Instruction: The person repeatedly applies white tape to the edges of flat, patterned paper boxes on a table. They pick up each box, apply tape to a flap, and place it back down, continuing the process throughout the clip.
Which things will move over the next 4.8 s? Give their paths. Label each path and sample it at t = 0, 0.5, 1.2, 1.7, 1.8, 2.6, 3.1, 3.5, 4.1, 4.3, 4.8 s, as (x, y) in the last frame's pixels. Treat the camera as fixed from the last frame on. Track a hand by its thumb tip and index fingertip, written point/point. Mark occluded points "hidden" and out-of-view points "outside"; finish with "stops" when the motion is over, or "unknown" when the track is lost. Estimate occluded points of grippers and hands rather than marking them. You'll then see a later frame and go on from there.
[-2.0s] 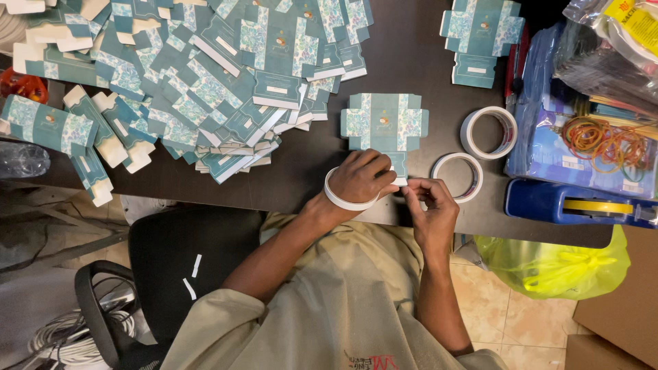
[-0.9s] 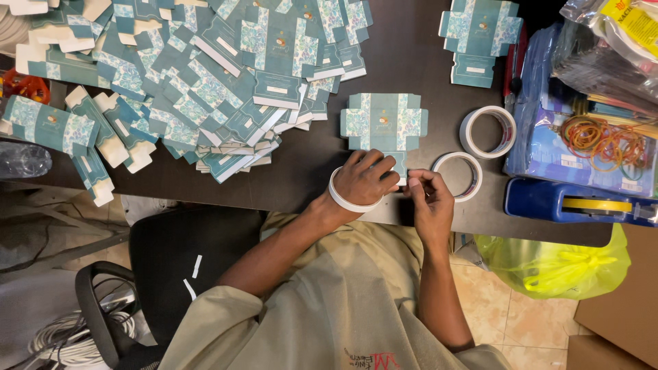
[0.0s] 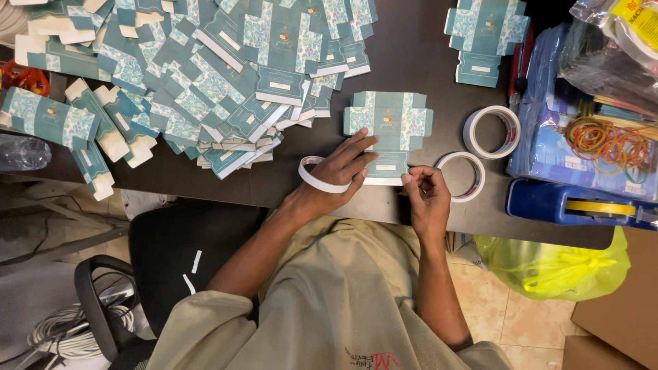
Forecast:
white tape roll: (325, 175) (325, 174) (327, 178) (324, 181) (325, 183) (327, 196) (247, 172) (242, 171) (341, 196) (342, 192) (352, 187)
flat teal floral paper box: (388, 134) (388, 133) (389, 134) (388, 134) (388, 134) (385, 136) (332, 84) (274, 49) stops
left hand: (366, 169)/(380, 157) (365, 169)/(380, 157) (365, 170)/(380, 156) (360, 175)/(381, 157) (359, 176)/(380, 157) (371, 193)/(379, 162) (278, 118)/(285, 103) (269, 127)/(273, 111) (385, 184)/(403, 159) (398, 190)/(401, 181) (401, 179)/(393, 175)
right hand: (407, 176)/(413, 171) (406, 176)/(412, 171) (371, 177)/(385, 158) (365, 175)/(380, 157) (365, 176)/(380, 157) (420, 175)/(417, 161) (434, 179)/(429, 170) (424, 182)/(418, 175) (387, 199)/(394, 186) (402, 195)/(411, 185) (442, 179)/(446, 174)

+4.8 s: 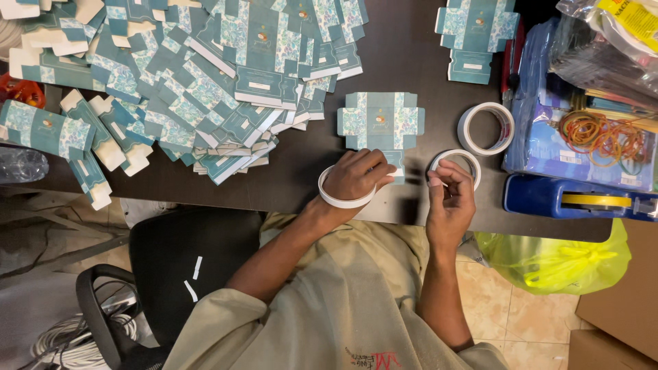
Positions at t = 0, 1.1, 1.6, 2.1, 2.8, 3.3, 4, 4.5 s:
white tape roll: (347, 187) (355, 186) (356, 188) (332, 176) (331, 173) (353, 164) (359, 173) (350, 164)
flat teal floral paper box: (380, 134) (380, 134) (380, 134) (382, 133) (382, 134) (381, 135) (368, 158) (368, 158)
left hand: (395, 177)/(387, 174) (394, 185)/(387, 178) (393, 183)/(387, 179) (370, 168)/(372, 163) (361, 169)/(374, 162) (392, 163)/(410, 160) (400, 172)/(413, 168) (391, 162)/(407, 158)
right hand: (436, 176)/(440, 171) (410, 177)/(406, 172) (405, 174)/(406, 166) (405, 174)/(405, 167) (404, 172)/(401, 168) (389, 180)/(398, 173) (423, 181)/(418, 161) (408, 186)/(428, 153)

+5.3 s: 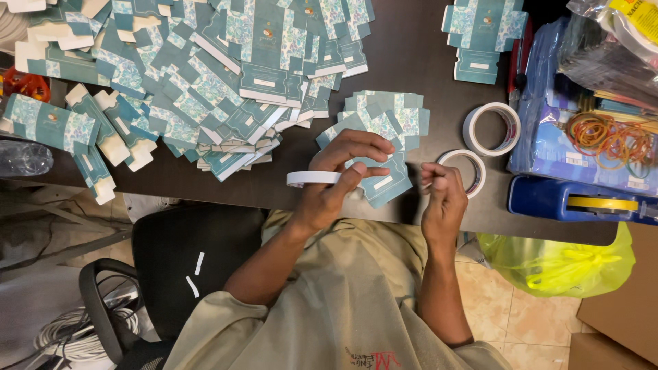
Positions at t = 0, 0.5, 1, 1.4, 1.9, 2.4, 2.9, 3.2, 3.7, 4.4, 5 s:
white tape roll: (314, 179) (290, 174) (317, 191) (334, 191) (318, 192) (331, 187) (350, 189) (345, 201) (340, 211) (357, 193) (364, 189)
flat teal floral paper box: (370, 155) (386, 142) (379, 143) (386, 132) stops
left hand: (364, 164)/(386, 161) (332, 154)/(355, 150) (358, 197)/(350, 170) (368, 187)/(358, 166) (330, 176)/(382, 173) (331, 164)/(381, 162) (329, 152)/(376, 159) (399, 197)/(411, 197) (393, 201)/(389, 198) (400, 186)/(393, 179) (402, 183)/(392, 181)
right hand: (442, 178)/(426, 166) (428, 175)/(433, 172) (393, 190)/(416, 161) (392, 185)/(410, 162) (407, 197)/(394, 186) (384, 213)/(388, 203) (369, 214)/(372, 198) (387, 207)/(388, 197) (402, 199)/(407, 186) (420, 182)/(413, 175) (416, 179)/(409, 171)

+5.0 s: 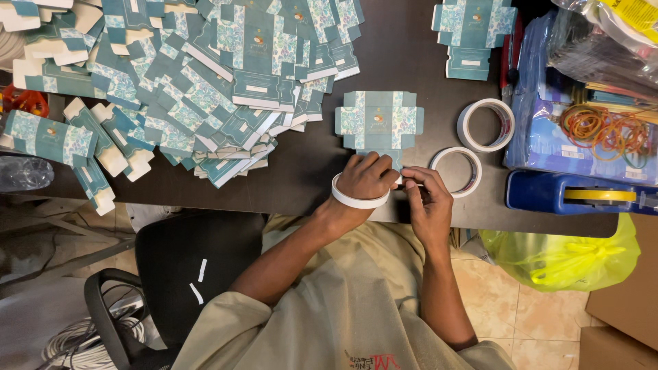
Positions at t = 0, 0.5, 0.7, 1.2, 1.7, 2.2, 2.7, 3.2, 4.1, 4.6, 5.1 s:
white tape roll: (360, 191) (361, 191) (360, 191) (359, 190) (357, 190) (354, 196) (351, 196) (355, 196) (355, 195) (320, 164) (316, 172)
left hand: (398, 184)/(388, 182) (397, 183)/(388, 181) (397, 183)/(388, 181) (396, 185)/(385, 182) (396, 185)/(386, 182) (396, 183)/(386, 183) (393, 184)/(387, 183) (396, 182)/(385, 184) (395, 185)/(384, 186) (358, 165)/(369, 161) (350, 172)/(367, 166)
right hand: (411, 179)/(403, 172) (407, 177)/(404, 171) (402, 179)/(404, 172) (409, 176)/(404, 171) (408, 176)/(404, 172) (405, 175)/(404, 172) (404, 175)/(402, 172) (403, 176)/(402, 172) (397, 179)/(401, 174) stops

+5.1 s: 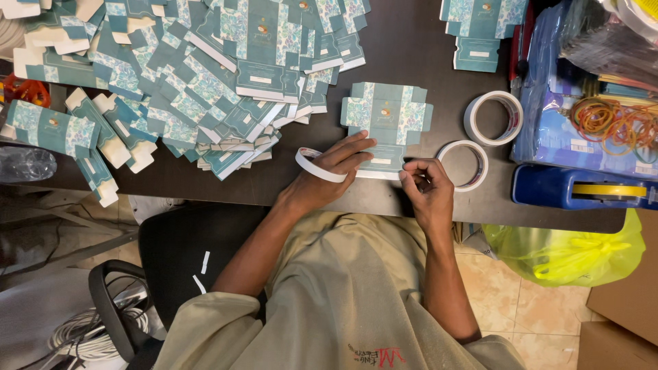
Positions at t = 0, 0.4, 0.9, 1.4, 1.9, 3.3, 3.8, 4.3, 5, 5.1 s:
white tape roll: (321, 164) (320, 164) (322, 168) (333, 180) (336, 186) (336, 195) (327, 192) (188, 177) (334, 198) (335, 199)
flat teal floral paper box: (385, 125) (385, 126) (385, 127) (387, 128) (386, 129) (386, 128) (380, 131) (237, 59) (210, 46) (210, 46)
left hand: (355, 165)/(372, 159) (354, 163)/(371, 158) (354, 165)/(373, 158) (363, 169)/(380, 158) (368, 173)/(384, 161) (379, 183)/(380, 163) (376, 170)/(371, 164) (200, 100)/(208, 90) (383, 181)/(389, 178) (391, 192)/(384, 184)
right hand: (402, 173)/(407, 168) (401, 173)/(408, 167) (401, 171)/(407, 167) (405, 167)/(413, 157) (378, 173)/(429, 140) (423, 173)/(420, 147) (427, 172)/(428, 156) (425, 174)/(426, 163) (399, 184)/(405, 172) (405, 182)/(413, 170)

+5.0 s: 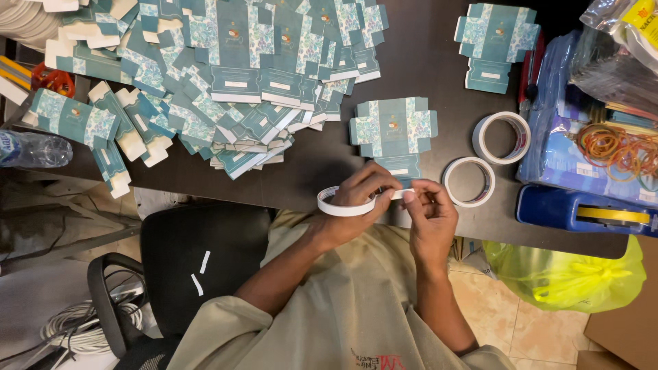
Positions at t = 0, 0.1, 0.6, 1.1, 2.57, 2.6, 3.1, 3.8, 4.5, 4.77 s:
white tape roll: (345, 201) (345, 203) (360, 199) (370, 200) (371, 199) (371, 200) (343, 191) (342, 189) (341, 194) (343, 197)
left hand: (394, 189)/(401, 186) (401, 200)/(395, 192) (404, 185)/(405, 177) (409, 187)/(404, 182) (407, 189)/(403, 184) (407, 189)/(403, 184) (377, 180)/(388, 171) stops
right hand: (408, 193)/(415, 182) (415, 191)/(423, 180) (429, 182)/(425, 170) (427, 183)/(424, 169) (422, 179)/(423, 170) (420, 179)/(422, 171) (419, 177)/(422, 171) (420, 177)/(423, 171) (419, 178)/(424, 170) (388, 186)/(422, 163)

